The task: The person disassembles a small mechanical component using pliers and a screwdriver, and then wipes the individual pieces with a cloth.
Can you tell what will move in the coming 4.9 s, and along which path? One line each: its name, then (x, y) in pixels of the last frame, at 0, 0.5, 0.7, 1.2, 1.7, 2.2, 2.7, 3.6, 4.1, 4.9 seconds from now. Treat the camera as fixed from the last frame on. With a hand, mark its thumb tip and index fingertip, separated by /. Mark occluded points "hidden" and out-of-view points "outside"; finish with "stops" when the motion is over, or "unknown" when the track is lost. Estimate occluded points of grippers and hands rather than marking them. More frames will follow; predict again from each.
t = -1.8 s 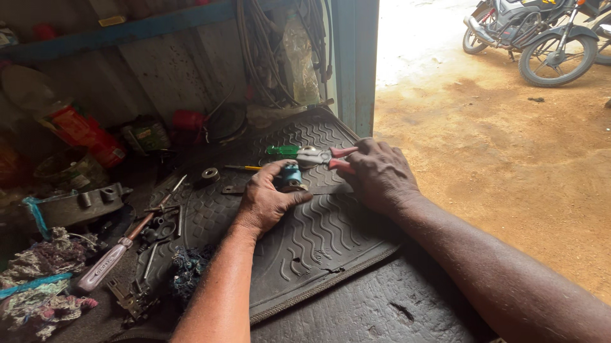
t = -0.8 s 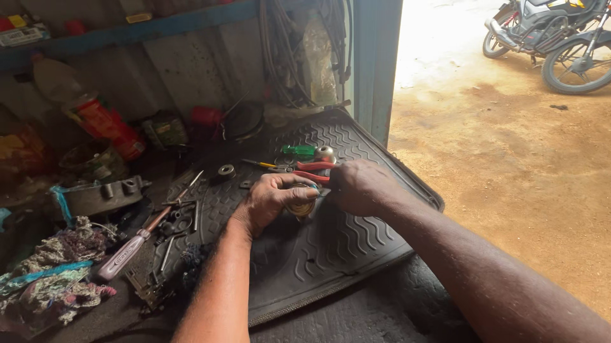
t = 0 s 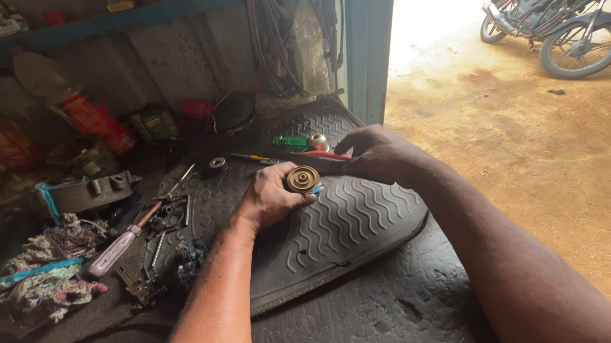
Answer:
teal and brass mechanical component: (303, 182) (297, 169) (298, 166) (285, 163) (288, 161) (284, 157) (295, 166) (267, 150) (279, 158) (348, 176)
dark hacksaw blade: (332, 167) (304, 142) (300, 142) (311, 136) (296, 142) (289, 128) (313, 126) (296, 141) (316, 94) (378, 160)
left hand: (313, 197)/(307, 177) (313, 179)/(303, 163) (315, 177)/(303, 164) (301, 171)/(295, 159) (303, 168)/(296, 158) (300, 168)/(293, 157) (309, 180)/(304, 162) (284, 156)/(274, 148) (296, 166)/(290, 157) (363, 191)/(356, 164)
right hand: (344, 172)/(338, 158) (329, 167)/(327, 149) (332, 173)/(314, 146) (337, 171)/(328, 145) (329, 170)/(309, 155) (319, 165)/(303, 143) (329, 156)/(324, 139) (322, 169)/(306, 146) (337, 142)/(311, 116) (388, 137)/(392, 136)

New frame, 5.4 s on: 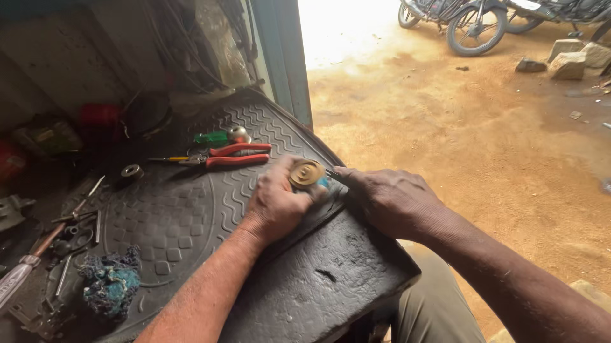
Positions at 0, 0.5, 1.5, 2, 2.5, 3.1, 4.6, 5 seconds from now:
teal and brass mechanical component: (307, 176) (317, 182) (320, 199) (316, 200) (287, 188) (204, 144) (198, 158) (200, 153)
dark hacksaw blade: (338, 178) hidden hidden (419, 216) (421, 211) (316, 128) (307, 152) (295, 153)
left hand: (321, 187)/(309, 167) (332, 195)/(313, 168) (341, 218)/(309, 192) (339, 213)/(305, 191) (304, 199)/(281, 175) (227, 148)/(208, 132) (224, 159)/(203, 151) (224, 154)/(207, 148)
right hand: (356, 192)/(335, 170) (350, 179)/(340, 156) (350, 200)/(339, 181) (346, 199)/(334, 176) (335, 183)/(316, 165) (245, 119)/(232, 104) (234, 150)/(236, 136) (217, 162)/(219, 142)

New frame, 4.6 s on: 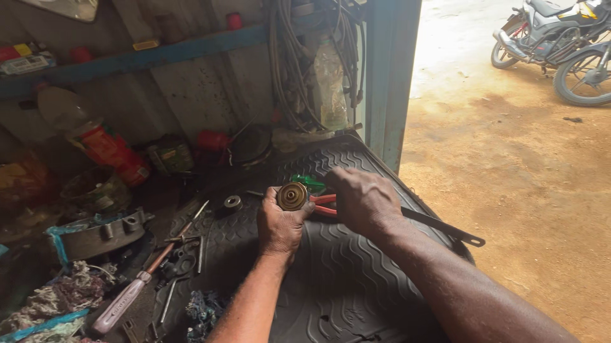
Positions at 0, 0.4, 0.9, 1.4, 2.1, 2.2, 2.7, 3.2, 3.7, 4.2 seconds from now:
teal and brass mechanical component: (292, 197) (296, 193) (277, 190) (296, 194) (299, 195) (293, 193) (289, 192) (285, 192) (295, 192) (302, 191)
dark hacksaw blade: (406, 212) (394, 212) (389, 204) (395, 211) (399, 209) (395, 210) (392, 209) (385, 210) (394, 210) (395, 215)
left hand: (316, 201)/(297, 190) (319, 199)/(302, 189) (298, 195)/(284, 183) (317, 204)/(305, 189) (320, 200)/(304, 190) (315, 199)/(299, 188) (311, 198)/(294, 188) (307, 197)/(295, 187) (316, 201)/(300, 189) (319, 198)/(304, 191)
right hand: (330, 196)/(334, 183) (314, 208)/(318, 187) (319, 202)/(317, 182) (318, 206)/(314, 173) (330, 188)/(319, 162) (329, 193)/(313, 170) (315, 202)/(311, 176) (317, 196)/(310, 173) (320, 200)/(315, 176) (325, 200)/(315, 181)

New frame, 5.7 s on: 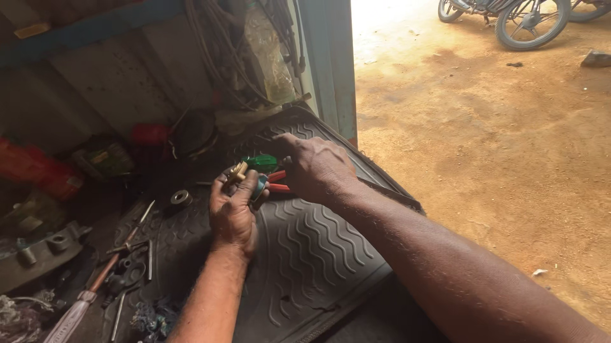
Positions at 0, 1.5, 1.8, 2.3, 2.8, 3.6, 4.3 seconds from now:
teal and brass mechanical component: (246, 181) (266, 184) stops
dark hacksaw blade: (357, 179) (331, 180) (331, 178) (351, 188) (345, 186) (339, 186) (346, 187)
left hand: (252, 176)/(243, 167) (282, 189)/(265, 175) (279, 193)/(259, 184) stops
right hand: (282, 162)/(274, 144) (279, 176)/(280, 166) (285, 182)/(284, 148) (278, 190)/(280, 168) (278, 191)/(275, 168) (279, 183)/(264, 172) (277, 185)/(259, 165)

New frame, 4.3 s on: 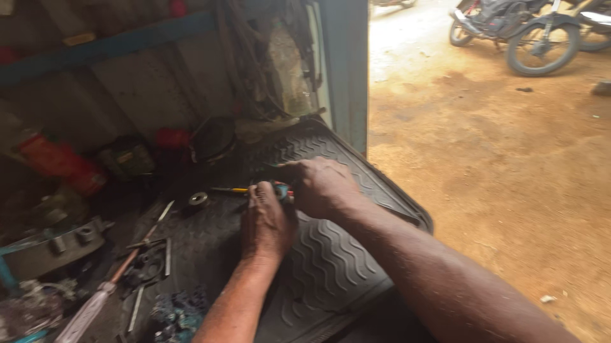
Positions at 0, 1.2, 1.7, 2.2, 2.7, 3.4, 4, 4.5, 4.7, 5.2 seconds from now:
teal and brass mechanical component: (278, 191) (277, 191) (276, 192) (279, 191) (279, 190) (282, 191) (287, 190) (276, 189) (293, 192) (285, 190)
dark hacksaw blade: (355, 195) (363, 191) (356, 190) (344, 193) (346, 194) (361, 188) (350, 193) (336, 195) (363, 198) (353, 194)
left hand: (288, 195)/(272, 189) (288, 196)/(272, 191) (286, 197)/(270, 190) (290, 195)/(273, 192) (288, 191)/(271, 185) (292, 197)/(278, 187) (291, 200)/(281, 189) (286, 191)/(272, 182) (292, 199)/(290, 180) (292, 194)/(280, 186)
right hand: (289, 190)/(273, 170) (284, 192)/(281, 161) (281, 184)/(284, 154) (292, 188)/(271, 166) (294, 184)/(277, 167) (293, 183)/(289, 151) (286, 185)/(273, 164) (292, 187)/(275, 168) (304, 187)/(295, 172) (297, 191)/(282, 161)

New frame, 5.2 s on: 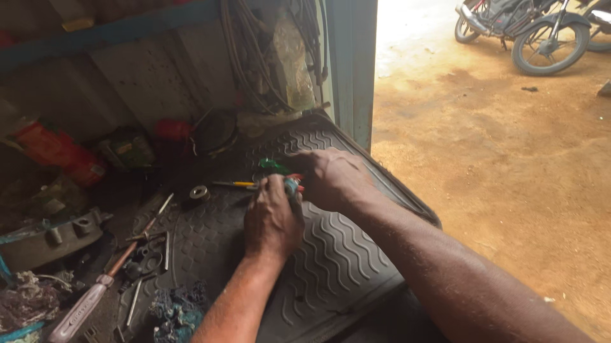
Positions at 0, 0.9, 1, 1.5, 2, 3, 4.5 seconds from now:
teal and brass mechanical component: (289, 186) (237, 180) (239, 182) (263, 182) (272, 179) (299, 189) (300, 182)
dark hacksaw blade: (359, 191) (332, 230) (330, 243) (313, 242) stops
red-handled pliers: (299, 183) (286, 187) (279, 191) (240, 220) stops
left hand: (296, 190)/(284, 181) (252, 179)/(236, 176) (253, 182)/(236, 178) (270, 177)/(262, 174) (256, 165)/(266, 167) (309, 203)/(287, 154) (171, 183)/(171, 175)
right hand: (302, 187)/(287, 157) (300, 200)/(306, 174) (303, 216)/(287, 205) (326, 151)/(323, 145) (282, 189)/(281, 170) (320, 200)/(316, 185) (303, 187)/(301, 167)

